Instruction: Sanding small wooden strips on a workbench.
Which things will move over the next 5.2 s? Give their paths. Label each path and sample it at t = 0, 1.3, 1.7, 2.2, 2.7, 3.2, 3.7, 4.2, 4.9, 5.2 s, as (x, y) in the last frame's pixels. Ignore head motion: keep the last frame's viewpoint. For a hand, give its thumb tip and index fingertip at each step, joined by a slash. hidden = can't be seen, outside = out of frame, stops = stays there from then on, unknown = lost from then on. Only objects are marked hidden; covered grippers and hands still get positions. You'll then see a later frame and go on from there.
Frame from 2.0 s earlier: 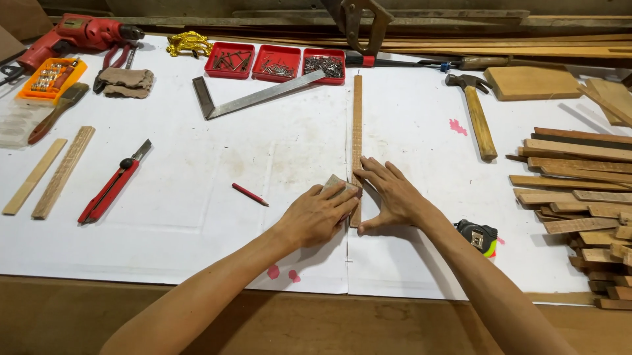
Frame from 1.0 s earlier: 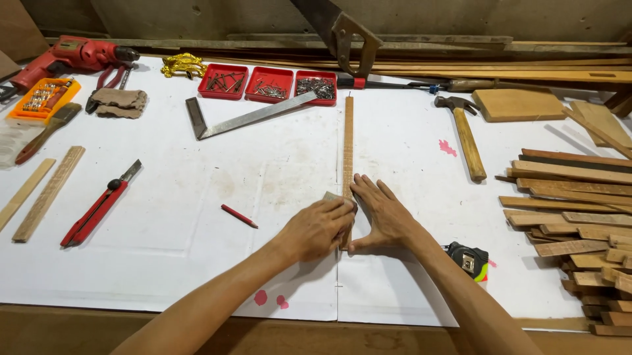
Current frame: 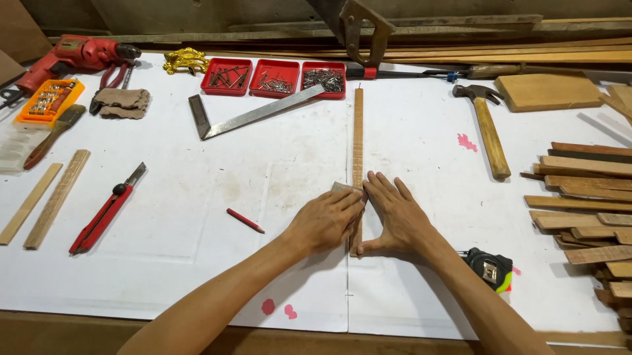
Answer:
folded sandpaper: (346, 196) (349, 168) (348, 212) (348, 164) (346, 210) (351, 159) (347, 211) (354, 153) (352, 204) (331, 186)
left hand: (357, 221)/(360, 203) (362, 186)/(364, 166) (361, 242)/(362, 223) (360, 179)/(363, 163) (357, 240)/(358, 222) (361, 175)/(362, 161) (358, 241)/(360, 221) (366, 163)/(366, 152) (363, 238)/(367, 221) (331, 212)/(343, 193)
right hand: (357, 260)/(369, 182) (359, 245)/(372, 165) (364, 249)/(371, 173) (363, 245)/(375, 167) (362, 248)/(372, 172) (360, 244)/(375, 163) (362, 250)/(373, 171) (360, 243)/(379, 163) (366, 243)/(372, 173) (346, 235)/(347, 180)

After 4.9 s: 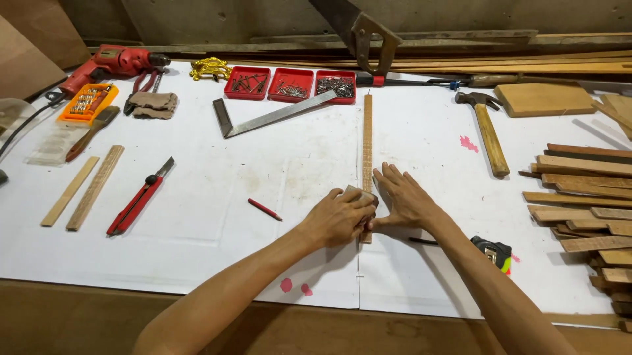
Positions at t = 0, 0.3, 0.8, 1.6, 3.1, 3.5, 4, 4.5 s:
folded sandpaper: (357, 199) (339, 182) (313, 177) (305, 180) (305, 180) (305, 180) (302, 186) (329, 167)
left hand: (368, 226)/(371, 211) (339, 202)/(350, 185) (314, 208)/(319, 178) (374, 177)/(360, 163) (371, 171)/(365, 158) (366, 167)/(362, 160) (307, 164)/(301, 163) (317, 174)/(330, 166)
right hand: (370, 233)/(377, 171) (352, 224)/(354, 175) (330, 223)/(331, 178) (384, 176)/(374, 151) (368, 184)/(373, 151) (366, 188)/(370, 154) (325, 185)/(308, 166) (339, 166)/(333, 159)

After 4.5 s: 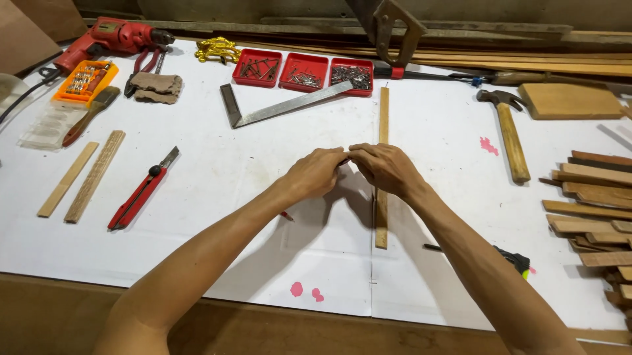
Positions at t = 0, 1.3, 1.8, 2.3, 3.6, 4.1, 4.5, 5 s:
folded sandpaper: (344, 162) (381, 128) (380, 137) (377, 171) (377, 150) (378, 169) (378, 167) (378, 145)
left hand: (333, 170)/(346, 162) (374, 133)/(385, 122) (372, 143)/(382, 133) (377, 188)/(379, 168) (383, 164)/(389, 147) (384, 187)/(390, 171) (381, 183)/(389, 168) (383, 158)/(390, 144)
right hand: (356, 162)/(350, 154) (391, 135)/(389, 130) (376, 182)/(388, 137) (375, 193)/(389, 157) (380, 201)/(399, 144) (381, 202)/(395, 147) (382, 205)/(395, 147) (384, 204)/(403, 145)

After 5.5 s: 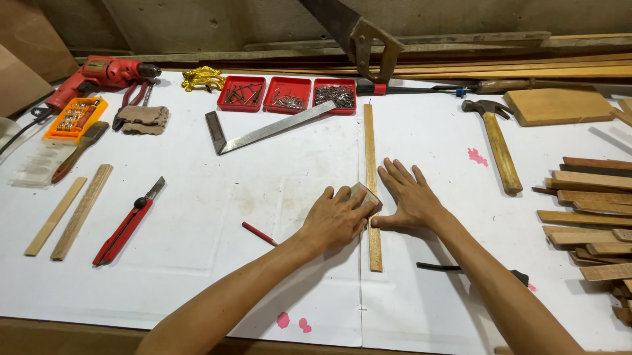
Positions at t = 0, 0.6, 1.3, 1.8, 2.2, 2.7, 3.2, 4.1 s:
folded sandpaper: (362, 201) (364, 158) (361, 202) (364, 152) (364, 177) (366, 199) (367, 145) (366, 207)
left hand: (365, 222)/(374, 205) (370, 175)/(375, 160) (366, 222)/(372, 206) (368, 168)/(372, 154) (370, 197)/(373, 180) (370, 219)/(375, 203) (372, 161)/(377, 148) (372, 226)/(377, 205)
right hand: (373, 229)/(383, 169) (373, 228)/(390, 165) (373, 231)/(379, 171) (372, 226)/(389, 164) (374, 228)/(386, 167) (376, 232)/(382, 172) (375, 228)/(391, 165) (378, 272)/(384, 207)

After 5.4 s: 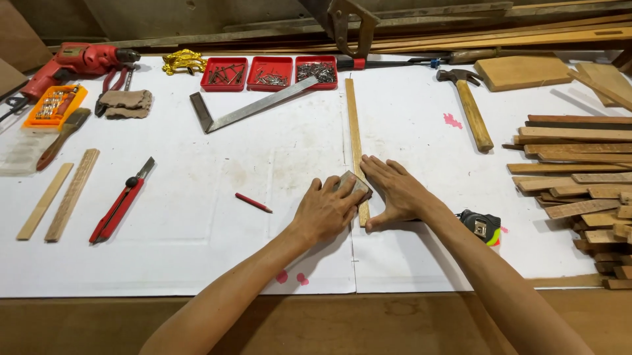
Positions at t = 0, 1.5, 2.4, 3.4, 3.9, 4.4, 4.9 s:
folded sandpaper: (353, 188) (349, 151) (348, 125) (348, 182) (347, 171) (344, 134) (343, 99)
left hand: (355, 209)/(363, 194) (353, 166)/(358, 150) (352, 136)/(356, 127) (353, 204)/(358, 186) (353, 189)/(356, 172) (350, 147)/(353, 133) (348, 108)/(351, 96)
right hand: (368, 236)/(364, 163) (357, 183)/(361, 136) (357, 166)/(358, 114) (356, 241)/(367, 175) (357, 230)/(362, 164) (355, 185)/(357, 124) (354, 148)/(356, 90)

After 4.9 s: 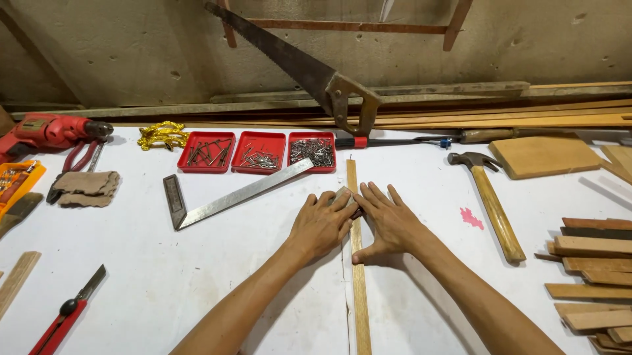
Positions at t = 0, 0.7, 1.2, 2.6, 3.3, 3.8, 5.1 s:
folded sandpaper: (344, 203) (345, 209) (343, 277) (265, 292) (270, 283) stops
long thin wooden strip: (357, 259) (357, 259) (357, 259) (357, 259) (353, 258) (352, 271) (284, 264)
left hand: (350, 223)/(354, 205) (350, 230)/(355, 212) (345, 305)/(351, 281) (309, 294)/(309, 272) (364, 251)/(343, 235) (365, 263)/(352, 254) (276, 291)/(279, 276)
right hand: (357, 269)/(359, 193) (350, 260)/(362, 216) (368, 282)/(374, 283) (335, 295)/(336, 266) (370, 245)/(359, 223) (372, 267)/(365, 237) (315, 281)/(316, 267)

